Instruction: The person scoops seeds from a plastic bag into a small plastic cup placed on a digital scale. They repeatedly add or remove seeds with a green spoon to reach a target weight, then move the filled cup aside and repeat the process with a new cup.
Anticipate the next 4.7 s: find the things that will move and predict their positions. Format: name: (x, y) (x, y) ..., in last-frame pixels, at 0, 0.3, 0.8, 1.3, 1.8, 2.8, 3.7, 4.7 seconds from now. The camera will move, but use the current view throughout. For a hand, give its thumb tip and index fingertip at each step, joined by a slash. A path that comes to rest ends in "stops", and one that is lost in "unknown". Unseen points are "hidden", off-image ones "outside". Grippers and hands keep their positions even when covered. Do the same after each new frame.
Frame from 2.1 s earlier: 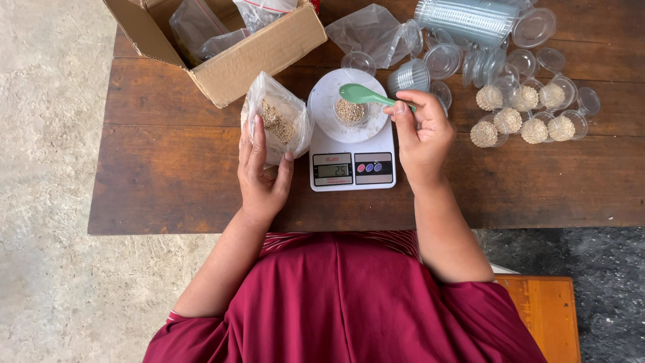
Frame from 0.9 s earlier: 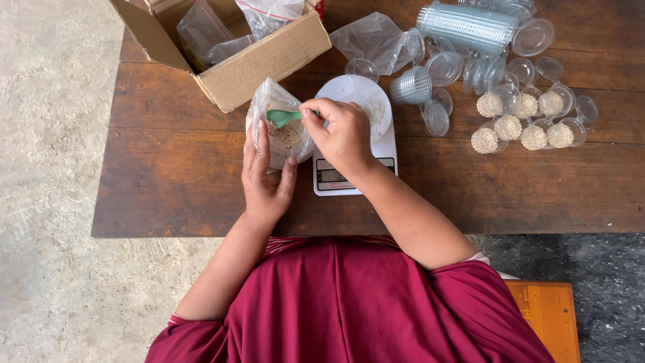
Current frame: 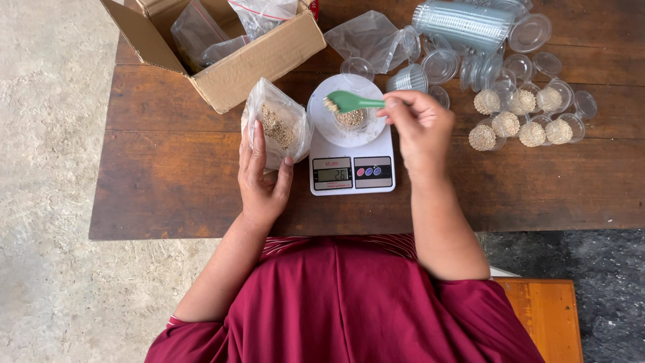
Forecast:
green plastic spoon: (355, 102) (382, 100) (371, 105) (326, 108) (276, 122) (341, 105) (367, 106) (281, 118)
right hand: (388, 100)/(381, 94) (411, 103)/(406, 99) (393, 114)/(389, 113) (358, 110)/(353, 106) (291, 117)/(287, 118) (374, 97)/(367, 92) (391, 115)/(387, 112) (303, 119)/(293, 113)

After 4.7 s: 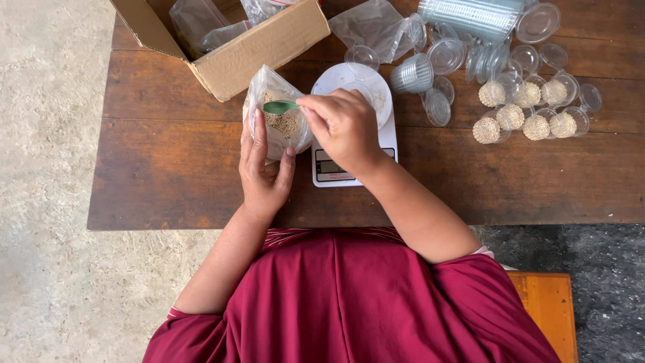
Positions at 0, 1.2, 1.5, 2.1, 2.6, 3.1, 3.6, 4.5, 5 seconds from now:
green plastic spoon: (285, 106) (320, 101) (359, 90) (385, 89) (378, 91) (378, 90) (381, 84) (305, 107) (277, 109)
right hand: (308, 107)/(297, 100) (349, 97)/(341, 92) (392, 87)/(386, 82) (413, 90)/(409, 85) (400, 90)/(395, 89) (407, 89)/(401, 87) (408, 89)/(402, 88) (329, 107)/(322, 104) (290, 105)/(288, 105)

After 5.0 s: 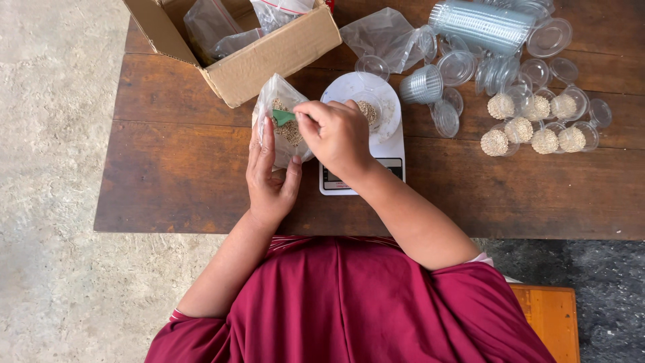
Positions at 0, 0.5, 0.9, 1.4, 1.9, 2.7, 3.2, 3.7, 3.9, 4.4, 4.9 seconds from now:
green plastic spoon: (287, 117) (308, 112) (382, 97) (387, 103) (313, 103) (296, 119) (306, 114) (308, 118) (325, 110) (388, 102) (388, 105)
right hand: (300, 114)/(298, 113) (336, 104)/(328, 102) (415, 99)/(407, 93) (415, 109)/(409, 107) (340, 107)/(333, 101) (316, 111)/(308, 109) (331, 108)/(321, 106) (335, 110)/(326, 109) (357, 105)/(349, 100) (417, 104)/(409, 100) (415, 112)/(410, 110)

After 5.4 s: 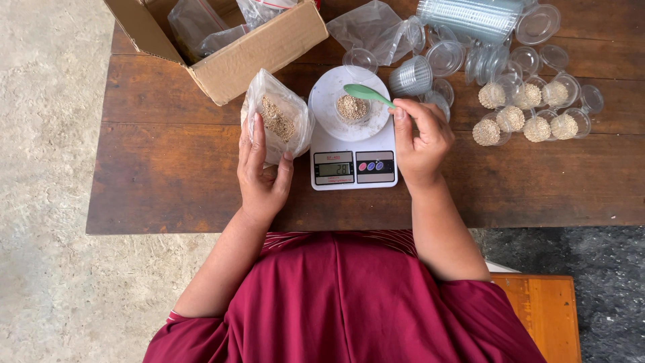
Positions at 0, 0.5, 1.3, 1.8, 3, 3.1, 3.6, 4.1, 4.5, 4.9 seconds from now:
green plastic spoon: (370, 94) (277, 116) (300, 114) (310, 109) (375, 93) (375, 92) (375, 91) (347, 100) (286, 121) (290, 123)
right hand: (402, 106)/(394, 101) (296, 120)/(286, 115) (327, 110)/(317, 109) (339, 104)/(331, 101) (403, 103)/(395, 98) (403, 102)/(395, 97) (402, 104)/(396, 99) (380, 112)/(372, 108) (306, 119)/(301, 117) (312, 115)/(304, 117)

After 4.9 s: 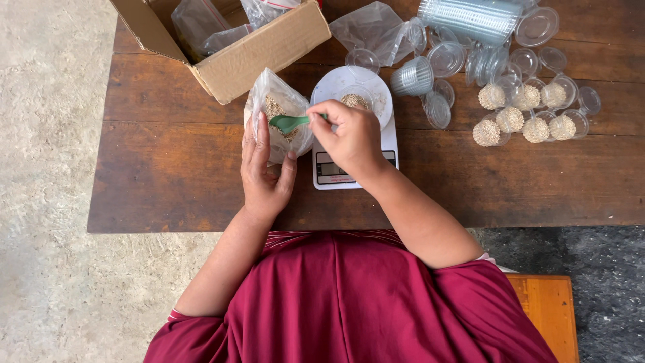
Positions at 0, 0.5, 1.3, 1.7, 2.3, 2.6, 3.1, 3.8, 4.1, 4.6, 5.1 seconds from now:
green plastic spoon: (293, 122) (309, 110) (302, 116) (360, 93) (377, 99) stops
right hand: (316, 114)/(307, 115) (339, 104)/(331, 99) (330, 108)/(322, 108) (391, 90)/(384, 84) (402, 100)/(394, 98) (404, 103)/(397, 99) (410, 100)/(403, 97) (407, 101)/(400, 98) (409, 101)/(402, 98) stops

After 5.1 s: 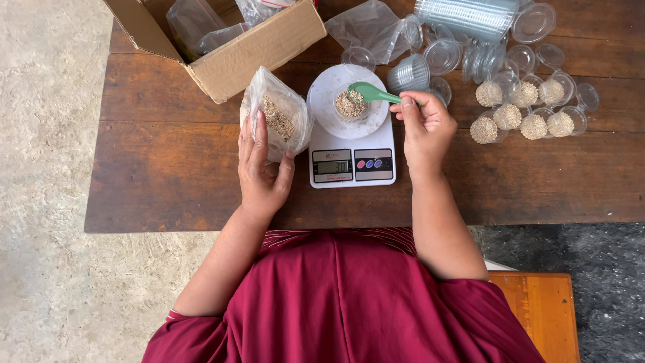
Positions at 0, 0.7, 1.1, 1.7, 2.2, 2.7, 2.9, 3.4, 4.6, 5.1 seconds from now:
green plastic spoon: (376, 94) (282, 120) (273, 126) stops
small clear plastic cup of seeds: (351, 105) (351, 105) (351, 105) (351, 104) (352, 105) (434, 122) (481, 124) (488, 112) (472, 112) hidden
left hand: (288, 151)/(261, 116) (288, 150)/(261, 116) (288, 151)/(259, 118) (289, 151)/(261, 117) (322, 173)/(324, 151) (394, 150)/(398, 120) (434, 142)/(443, 129) (445, 118)/(463, 95) (443, 114)/(447, 103) (406, 72)/(408, 52)
right hand: (406, 97)/(401, 93) (297, 130)/(290, 123) (279, 137)/(279, 131) (349, 116)/(366, 75) (335, 116)/(360, 72) (410, 134)/(448, 93) (457, 142)/(498, 98) (467, 125)/(496, 86) (458, 114)/(479, 85) (405, 69)/(400, 65)

